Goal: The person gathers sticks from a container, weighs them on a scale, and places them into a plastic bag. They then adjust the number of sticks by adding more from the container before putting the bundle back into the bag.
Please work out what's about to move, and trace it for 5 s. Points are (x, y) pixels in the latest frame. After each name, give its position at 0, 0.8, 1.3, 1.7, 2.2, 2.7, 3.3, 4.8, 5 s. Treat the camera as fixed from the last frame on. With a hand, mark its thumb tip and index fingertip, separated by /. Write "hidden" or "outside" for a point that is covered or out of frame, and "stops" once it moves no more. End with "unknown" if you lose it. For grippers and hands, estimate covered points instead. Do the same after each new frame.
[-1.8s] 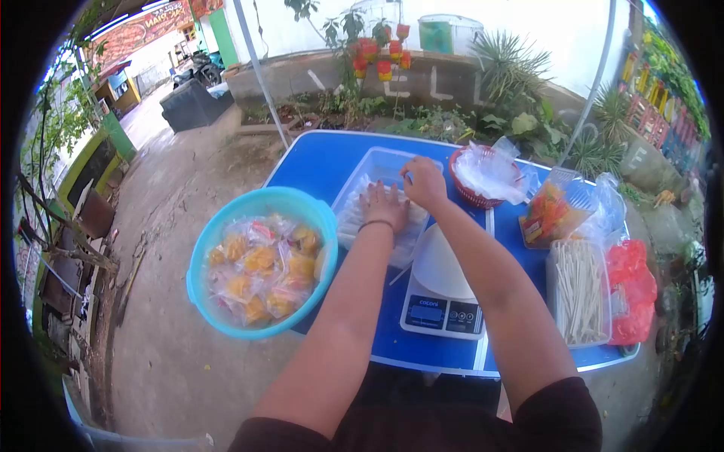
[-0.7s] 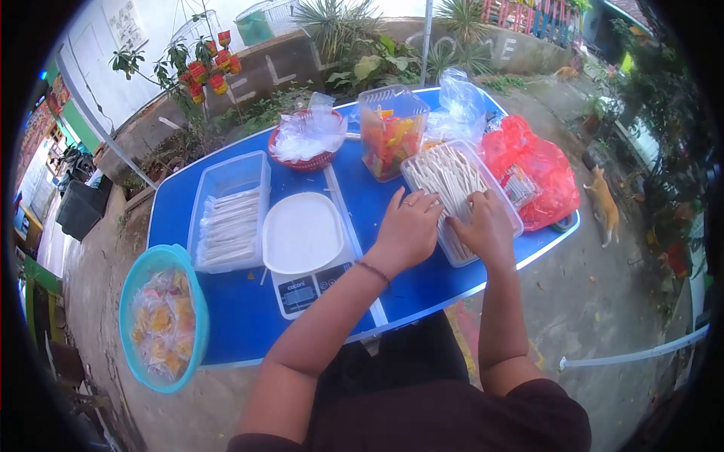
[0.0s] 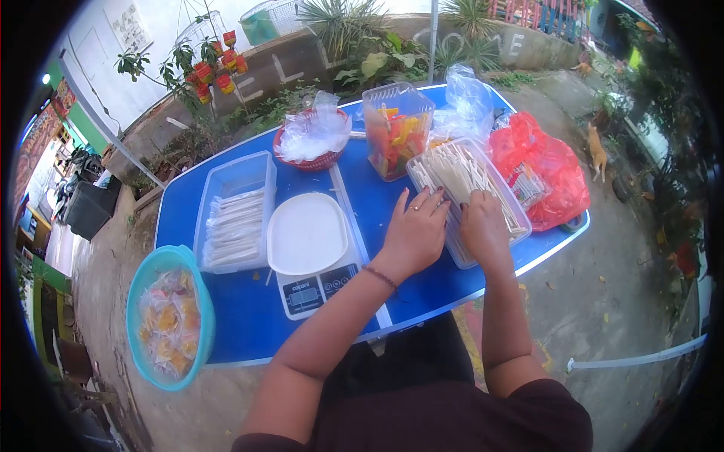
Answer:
bundle of pale sticks: (462, 186) (396, 152) (274, 192) (289, 202) (276, 219) (295, 229) (289, 230) stops
left hand: (441, 225)/(446, 202) (408, 168)/(407, 144) (278, 202)/(279, 181) (290, 212)/(300, 195) (279, 213)/(300, 205) (298, 224)/(312, 213) (297, 226)/(301, 210) stops
right hand: (466, 207)/(473, 205) (398, 174)/(405, 161) (274, 225)/(274, 202) (304, 225)/(298, 218) (296, 230)/(296, 223) (308, 234)/(312, 227) (314, 233)/(317, 226) (305, 242)/(307, 234) (307, 242)/(309, 233)

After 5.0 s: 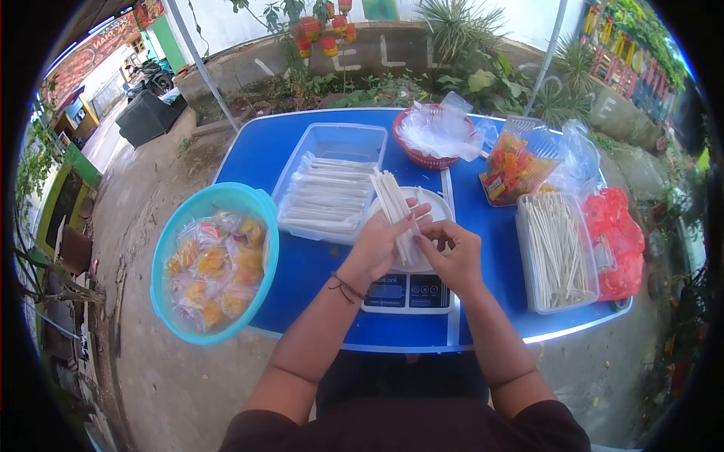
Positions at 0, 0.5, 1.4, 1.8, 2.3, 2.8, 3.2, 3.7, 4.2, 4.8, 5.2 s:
bundle of pale sticks: (397, 217) (394, 216) (378, 203) (381, 203) (377, 204) (380, 206) (399, 217) (383, 209) (393, 212) (393, 214) (383, 211)
left hand: (410, 218)/(414, 201) (410, 221)/(411, 200) (390, 204)/(386, 187) (389, 202)/(390, 183) (385, 203)/(388, 183) (390, 204)/(391, 184) (412, 222)/(415, 199) (395, 210)/(394, 191) (411, 218)/(411, 198) (410, 220)/(411, 197) (402, 211)/(397, 194)
right hand: (419, 239)/(424, 230) (427, 237)/(427, 226) (445, 226)/(446, 218) (442, 231)/(442, 221) (437, 234)/(436, 224) (443, 229)/(445, 222) (425, 237)/(431, 233) (443, 225)/(446, 221) (419, 243)/(427, 243) (425, 238)/(429, 240) (434, 232)/(438, 234)

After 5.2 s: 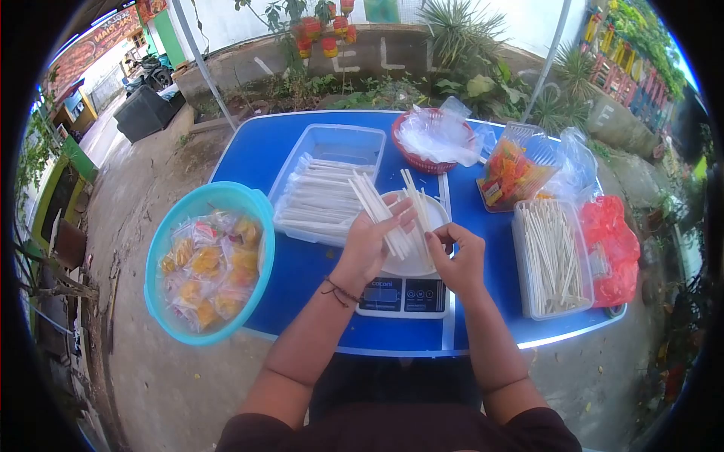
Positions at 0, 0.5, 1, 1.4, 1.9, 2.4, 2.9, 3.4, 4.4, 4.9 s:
right hand: (431, 237)/(434, 239) (433, 235)/(437, 239) (434, 235)/(439, 239) (428, 240)/(433, 242) (421, 244)/(427, 246) (435, 235)/(443, 243) (423, 244)/(430, 248) (420, 243)/(426, 245) (432, 235)/(435, 240) (416, 247)/(425, 248)

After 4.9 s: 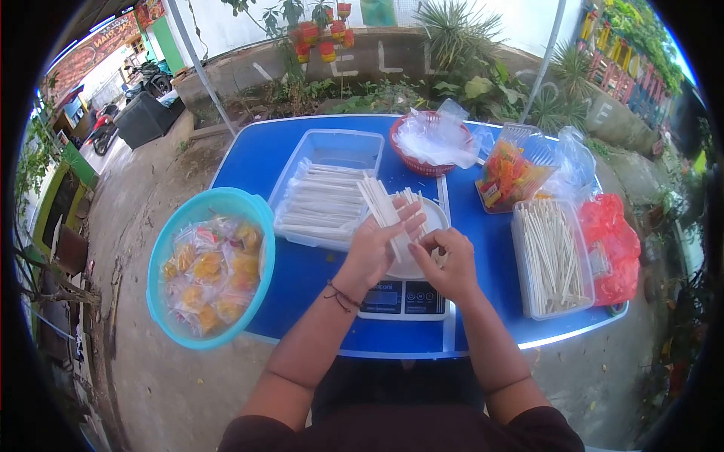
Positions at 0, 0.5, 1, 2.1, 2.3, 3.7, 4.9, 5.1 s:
bundle of pale sticks: (386, 218) (389, 219) (389, 219) (383, 210) (407, 201) hidden hidden hidden
left hand: (403, 223)/(403, 200) (404, 222)/(403, 200) (405, 227)/(404, 201) (385, 207)/(396, 211) (414, 203)/(427, 212) (395, 256)/(398, 244) (428, 164)/(430, 132) (433, 142)/(423, 110)
right hand: (415, 249)/(424, 250) (421, 244)/(425, 247) (420, 245)/(423, 249) (405, 265)/(419, 251) (423, 245)/(432, 227) (432, 246)/(427, 235) (461, 144)/(454, 137) (461, 140)/(462, 129)

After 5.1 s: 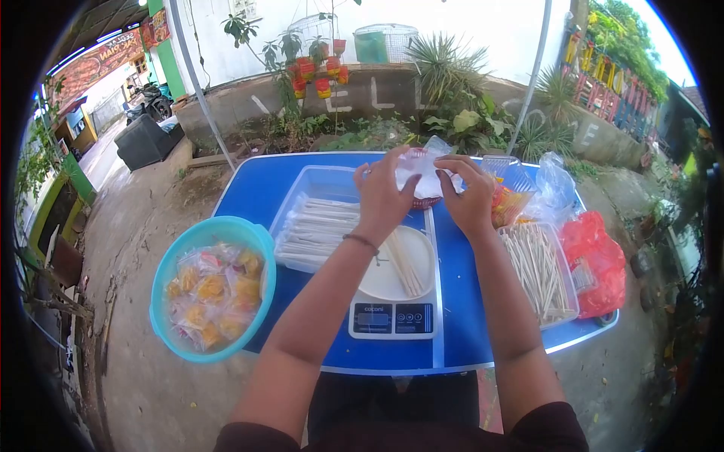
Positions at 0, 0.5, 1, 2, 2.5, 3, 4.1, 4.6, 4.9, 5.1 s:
clear plastic bag: (424, 175) (396, 232) (370, 246) (372, 269) (380, 276) (386, 285) (388, 305) (392, 309) stops
few pale sticks: hidden hidden hidden (399, 251) (400, 244) (413, 236) (477, 227) (462, 228) (460, 228) (447, 232)
left hand: (417, 177)/(407, 149) (387, 193)/(395, 188) (343, 215)/(352, 207) (371, 231)/(382, 228) (380, 238)/(394, 240) (399, 253)/(407, 257) (422, 288)/(414, 277) (424, 296)/(420, 284) stops
right hand: (441, 174)/(442, 164) (409, 247)/(409, 244) (395, 275)/(396, 272) (405, 266)/(413, 267) (412, 260)/(413, 257) (421, 256)/(422, 256) (468, 234)/(461, 231) (455, 238)/(447, 238) (452, 237)/(446, 238) (439, 243)/(436, 246)

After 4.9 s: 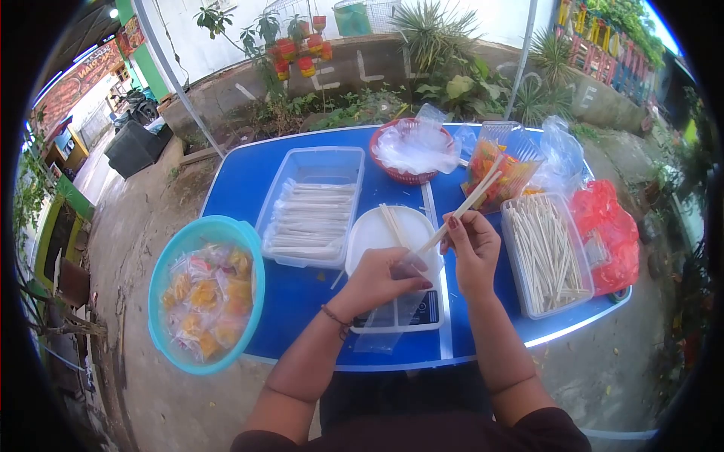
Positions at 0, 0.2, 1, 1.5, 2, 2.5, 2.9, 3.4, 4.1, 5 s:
clear plastic bag: (390, 303) (390, 306) (399, 299) (400, 277) (379, 239) (372, 237) (381, 243) (389, 246) (398, 247) (400, 279)
few pale sticks: (462, 208) (447, 213) (442, 237) (407, 288) (390, 252) (376, 249) (386, 256) (389, 260) (390, 264) (395, 287)
few pale sticks: hidden hidden hidden hidden (409, 252) (398, 234) (399, 247) (405, 240) (441, 216) (462, 211)
left hand: (426, 285)/(420, 272) (424, 287)/(422, 271) (416, 261)/(420, 257) (403, 242)/(412, 240) (379, 227)/(386, 223) (371, 223)/(381, 216) (383, 229)/(394, 222) (391, 233)/(401, 227) (406, 251)/(405, 241) (416, 284)/(412, 264)
right hand: (453, 219)/(447, 220) (438, 226)/(435, 229) (442, 224)/(449, 195) (435, 227)/(433, 224) (416, 244)/(423, 246) (412, 254)/(419, 258) (410, 252)/(416, 253) (417, 247)/(417, 242) (438, 224)/(440, 229) (460, 215)/(453, 216)

